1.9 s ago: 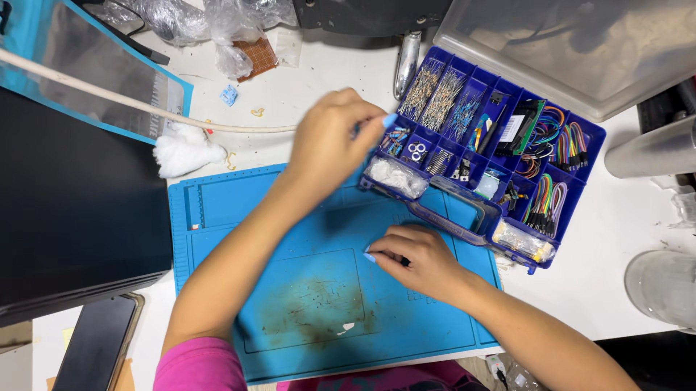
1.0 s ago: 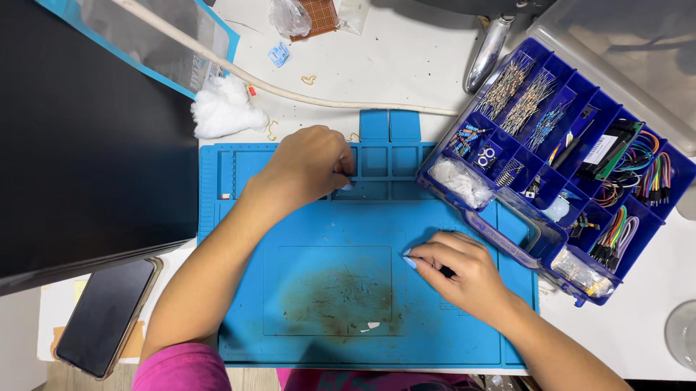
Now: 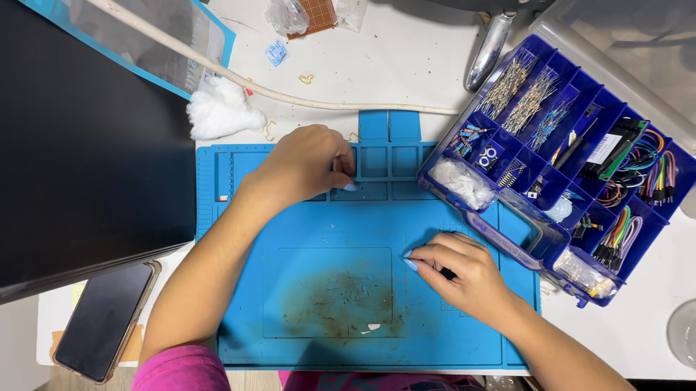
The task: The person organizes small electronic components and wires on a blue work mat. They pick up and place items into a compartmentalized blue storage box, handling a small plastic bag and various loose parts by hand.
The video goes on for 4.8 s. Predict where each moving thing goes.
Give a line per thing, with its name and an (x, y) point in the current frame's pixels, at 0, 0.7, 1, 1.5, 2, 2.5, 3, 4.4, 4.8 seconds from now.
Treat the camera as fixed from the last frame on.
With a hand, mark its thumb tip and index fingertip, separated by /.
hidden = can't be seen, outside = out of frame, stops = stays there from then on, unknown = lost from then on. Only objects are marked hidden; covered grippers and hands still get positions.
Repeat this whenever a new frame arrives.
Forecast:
left hand: (348, 186)/(345, 180) (344, 184)/(347, 176) (344, 181)/(346, 173) (338, 187)/(346, 168) (341, 186)/(348, 176) (339, 186)/(348, 177) (338, 181)/(344, 177) (326, 177)/(324, 172) (416, 167)/(411, 160)

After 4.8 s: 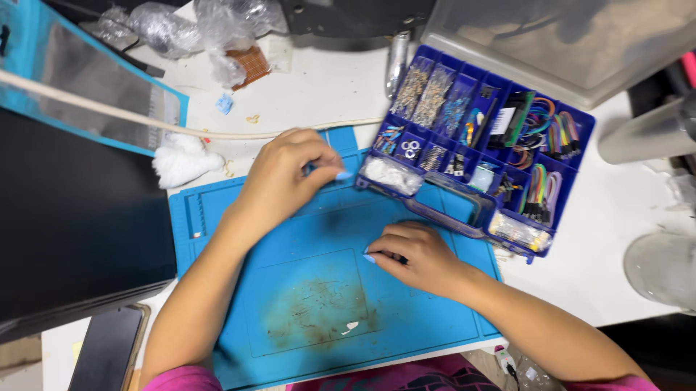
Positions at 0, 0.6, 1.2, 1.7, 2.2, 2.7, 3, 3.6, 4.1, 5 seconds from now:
left hand: (343, 171)/(337, 166) (361, 130)/(362, 127) (322, 222)/(312, 197) (331, 229)/(314, 203) (328, 231)/(318, 200) (300, 231)/(307, 213) (292, 216)/(285, 215) (299, 226)/(296, 216) (282, 216)/(292, 209) (290, 209)/(286, 209)
right hand: (372, 251)/(370, 253) (371, 253)/(370, 254) (365, 257)/(364, 258) (366, 265)/(363, 262) (370, 263)/(367, 261) stops

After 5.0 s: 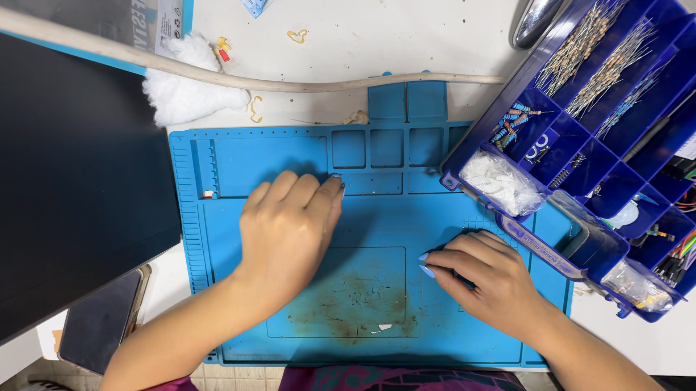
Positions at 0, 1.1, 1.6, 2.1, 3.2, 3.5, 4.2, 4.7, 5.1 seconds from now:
left hand: (339, 184)/(335, 184) (341, 182)/(341, 186) (341, 186)/(346, 193) (556, 196)/(543, 204) (385, 194)/(387, 194) (394, 184)/(393, 192) (401, 188)/(398, 190) stops

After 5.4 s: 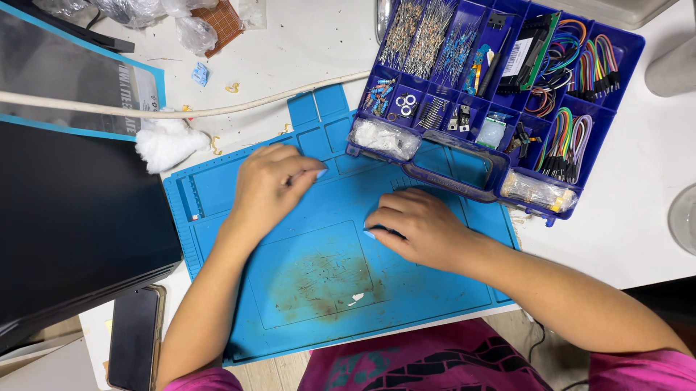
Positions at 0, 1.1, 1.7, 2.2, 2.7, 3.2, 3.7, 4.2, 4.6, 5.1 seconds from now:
left hand: (318, 168)/(321, 170) (375, 107)/(376, 100) (347, 159)/(356, 107) (347, 116)/(349, 128) (342, 106)/(342, 120) (339, 124)/(342, 137) (189, 174)/(199, 159) (263, 225)/(241, 202) (263, 224)/(245, 201) (306, 246)/(285, 214)
right hand: (373, 229)/(372, 229) (374, 230)/(372, 228) (370, 233)/(367, 227) (368, 230)/(365, 225) (365, 225)/(363, 220) (357, 220)/(353, 215) (371, 222)/(367, 216) (368, 221)/(367, 219) (369, 216)/(367, 215) (367, 213)/(364, 211)

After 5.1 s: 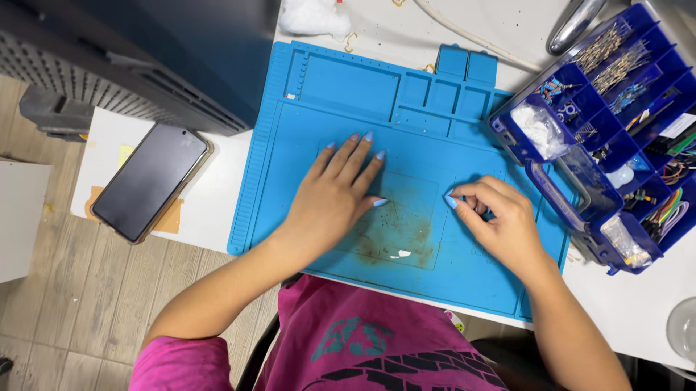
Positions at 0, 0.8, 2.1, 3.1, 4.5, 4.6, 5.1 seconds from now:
tiny electronic component: hidden (388, 170) (405, 240) (425, 316) (628, 115) (625, 112) hidden
left hand: (377, 197)/(381, 156) (380, 170)/(383, 164) (403, 243)/(394, 238) (426, 318)/(417, 300) (442, 309)/(407, 306) (443, 307)/(406, 304) (451, 319)/(412, 314)
right hand: (453, 199)/(453, 196) (445, 206)/(443, 203) (483, 220)/(478, 218) (434, 330)/(433, 313) (631, 120)/(625, 129) (629, 119)/(621, 125) (588, 216)/(583, 222)

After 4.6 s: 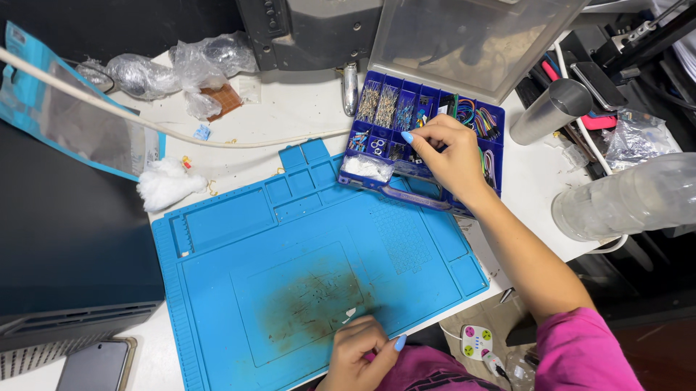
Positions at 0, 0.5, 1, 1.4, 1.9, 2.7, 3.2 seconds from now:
left hand: (401, 337)/(375, 357) (400, 344)/(378, 363) (370, 349)/(365, 327) (310, 329)/(290, 295) (363, 320)/(352, 308) (361, 199)/(355, 175) (356, 194)/(350, 174)
right hand: (409, 135)/(410, 139) (436, 202)/(438, 207) (400, 308)/(394, 303) (453, 259)/(449, 256) (449, 255)/(446, 253) (469, 237)/(471, 223) (465, 224)/(472, 210)

